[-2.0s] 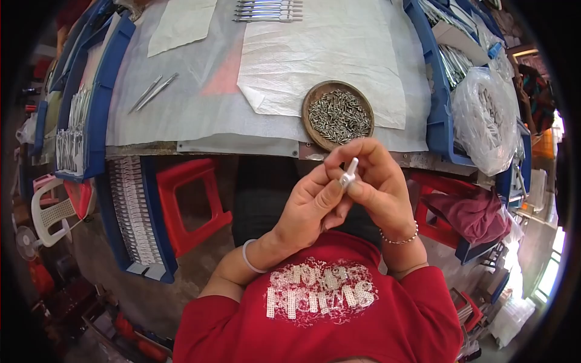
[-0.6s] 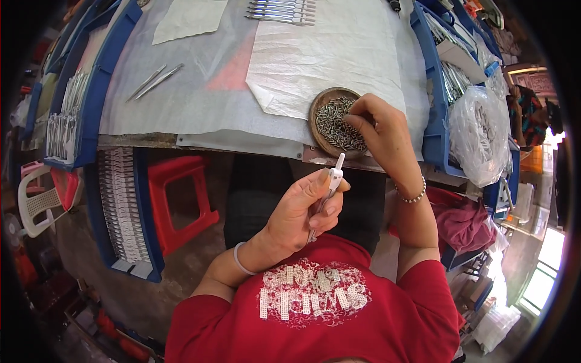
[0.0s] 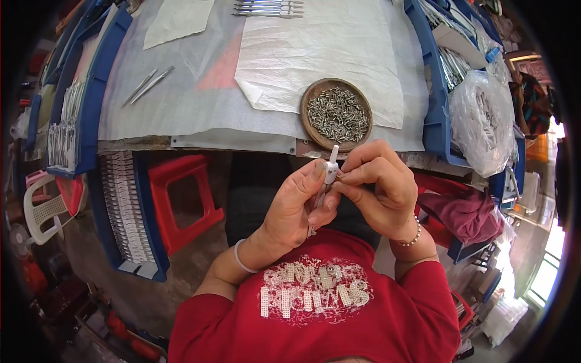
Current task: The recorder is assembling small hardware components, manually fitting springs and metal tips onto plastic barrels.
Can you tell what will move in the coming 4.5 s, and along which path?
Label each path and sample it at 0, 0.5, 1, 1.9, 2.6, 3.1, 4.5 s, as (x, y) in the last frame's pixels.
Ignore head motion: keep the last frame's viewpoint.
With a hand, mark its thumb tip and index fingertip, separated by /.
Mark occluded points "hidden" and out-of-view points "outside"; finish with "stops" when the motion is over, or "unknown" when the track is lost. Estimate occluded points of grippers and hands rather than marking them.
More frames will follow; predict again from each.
metal drawing compass with white head: (324, 186) (336, 192) (334, 202) (314, 196) (259, 50) (264, 18) (265, 20)
pointed metal compass leg: (141, 87) (141, 87) (141, 87) (141, 87) (141, 87) (141, 87) (158, 79)
left hand: (314, 165)/(333, 176) (330, 187)/(336, 191) (331, 183)/(341, 195) (313, 169)/(335, 177) (225, 112)/(258, 99) (229, 124)/(251, 104) (145, 76)/(147, 70)
right hand: (341, 185)/(351, 180) (342, 195)/(353, 185) (345, 192)/(342, 181) (341, 131)/(335, 116) (309, 55)/(302, 45) (288, 22)/(286, 16) (308, 224)/(308, 217)

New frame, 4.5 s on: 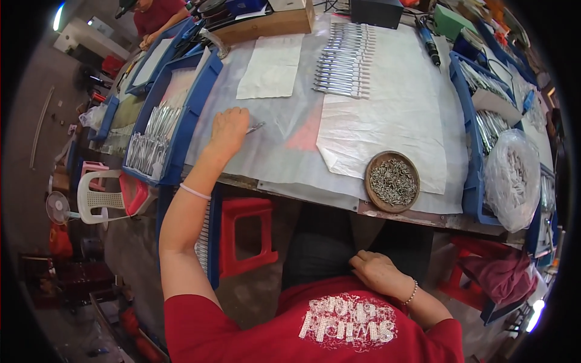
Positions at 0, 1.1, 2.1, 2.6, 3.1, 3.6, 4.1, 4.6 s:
pointed metal compass leg: (251, 128) (361, 255) (361, 269) (362, 264) (358, 241) (339, 237) (337, 250) (331, 247)
left hand: (239, 122)/(241, 117) (359, 262)/(357, 254) (365, 262)/(362, 261) (365, 262)/(362, 259) (349, 239)/(350, 241) (327, 228)/(333, 227) stops
right hand: (357, 271)/(358, 265) (368, 248)/(365, 245) (365, 242)/(363, 246) (365, 241)/(363, 245) (380, 241)/(373, 236) (457, 266)/(455, 251) (483, 121)/(481, 119) (478, 121)/(478, 119)

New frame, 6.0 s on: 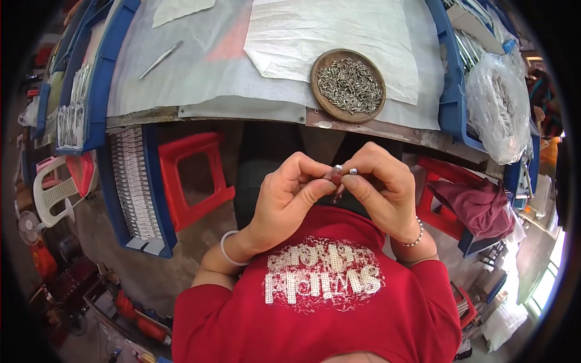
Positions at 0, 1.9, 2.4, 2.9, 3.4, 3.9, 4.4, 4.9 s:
pointed metal compass leg: (337, 174) (335, 190) (361, 186) (379, 191) (350, 193) (349, 192) (380, 179) (369, 187)
metal compass leg with thumb nut: (350, 177) (340, 191) (363, 189) (381, 194) (352, 196) (351, 195) hidden hidden
white plastic compass head: hidden hidden hidden hidden hidden hidden (391, 162) (380, 168)
left hand: (327, 181)/(328, 174) (346, 161)/(346, 165) (363, 161)/(370, 183) (384, 172)/(387, 193) (354, 177)/(359, 196) (352, 175)/(359, 195) (376, 185)/(378, 180) (368, 187)/(364, 165)
right hand: (346, 176)/(344, 171) (346, 143)/(354, 155) (385, 168)/(380, 176) (435, 215)/(431, 193) (513, 122)/(513, 111) (527, 134)/(530, 116) (390, 170)/(392, 152) (379, 179)/(385, 160)

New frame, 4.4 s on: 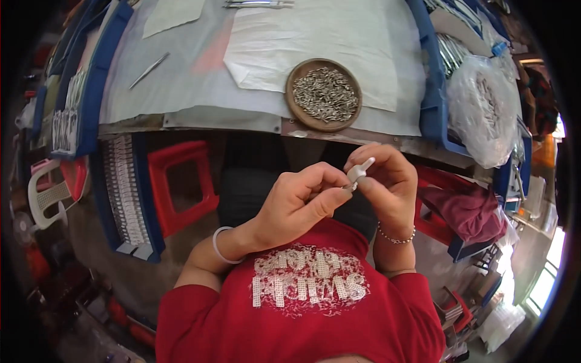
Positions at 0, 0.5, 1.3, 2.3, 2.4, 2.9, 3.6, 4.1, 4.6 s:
pointed metal compass leg: (348, 188) (337, 196) (321, 207) (306, 208) (303, 207) (305, 202) (301, 192) (283, 172) (280, 181)
metal compass leg with thumb nut: hidden hidden hidden (308, 209) (306, 208) (307, 203) (303, 193) (287, 174) (283, 182)
white plastic compass head: (359, 171) (347, 177) (339, 191) (316, 184) (311, 185) (315, 177) (310, 164) (297, 142) (291, 151)
left hand: (342, 194)/(346, 189) (337, 196)/(331, 174) (326, 189)/(347, 200) (306, 177)/(323, 196) (302, 176)/(321, 196) (303, 169)/(324, 187) (297, 156)/(319, 173) (277, 137)/(303, 156) (275, 146)/(300, 163)
right hand: (358, 178)/(359, 160) (345, 188)/(351, 168) (402, 129)/(377, 134) (319, 106)/(310, 127) (318, 106)/(309, 128) (319, 92)/(310, 112) (308, 79)/(301, 100) (352, 95)/(349, 86) (326, 96)/(325, 87)

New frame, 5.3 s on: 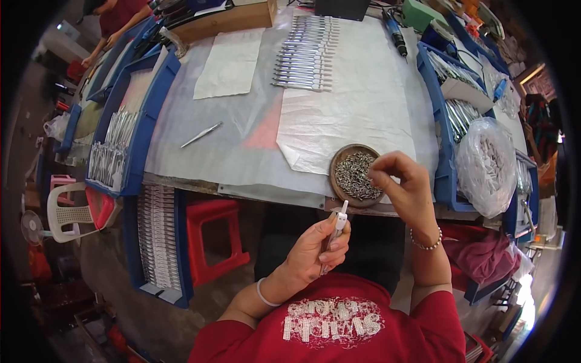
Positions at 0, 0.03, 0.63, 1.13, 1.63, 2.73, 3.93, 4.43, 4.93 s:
pointed metal compass leg: (331, 243) (332, 243) (344, 243) (347, 249) (351, 247) hidden (335, 244) (340, 250) (342, 253)
metal compass leg with thumb nut: (334, 244) (334, 244) (346, 244) (348, 250) hidden hidden (338, 245) (342, 251) (344, 254)
white plastic compass head: (341, 220) (341, 219) (352, 221) (356, 224) (361, 228) (370, 233) (344, 220) (350, 227) (355, 231)
left hand: (330, 220)/(349, 227) (330, 219)/(348, 227) (342, 218)/(360, 230) (349, 223)/(360, 232) (355, 231)/(359, 235) (355, 238)/(374, 235) (331, 218)/(351, 229) (340, 224)/(349, 234) (344, 230)/(359, 233)
right hand: (376, 175)/(376, 169) (377, 180)/(376, 173) (371, 233)/(376, 227) unknown

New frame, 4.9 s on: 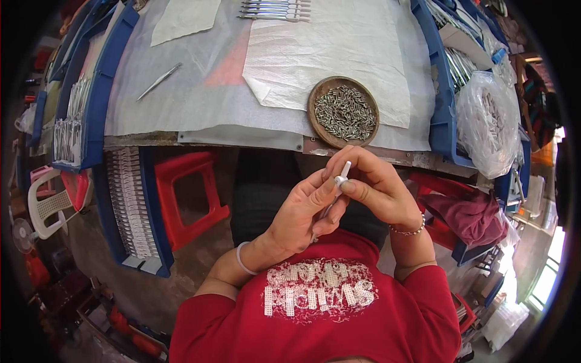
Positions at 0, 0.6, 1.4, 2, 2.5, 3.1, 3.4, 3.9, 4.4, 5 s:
pointed metal compass leg: (327, 207) (321, 203) (267, 54) (263, 24) (269, 23) stops
metal compass leg with thumb nut: (330, 208) (324, 205) (267, 56) (263, 26) (269, 25) stops
white plastic compass head: (341, 179) (336, 174) hidden hidden (300, 25) stops
pointed metal compass leg: (160, 81) (160, 81) (160, 81) (160, 81) (173, 72) (176, 67) (227, 128) (311, 177) (323, 219) (330, 211)
left hand: (329, 178)/(347, 181) (323, 170)/(342, 183) (202, 108)/(232, 89) (180, 144)/(188, 127) (166, 75)/(167, 62) (165, 78)/(168, 68) (206, 123)/(185, 96) (281, 194)/(261, 188) (322, 225)/(321, 217) (331, 211)/(333, 206)
right hand: (344, 185)/(335, 177) (358, 106)/(343, 104) (321, 59)/(311, 49) (293, 24)/(293, 19) (326, 228)/(319, 221) (322, 199)/(313, 192) (336, 218)/(330, 210) (351, 176)/(336, 160) (332, 199)/(325, 198) (332, 181)/(324, 183)

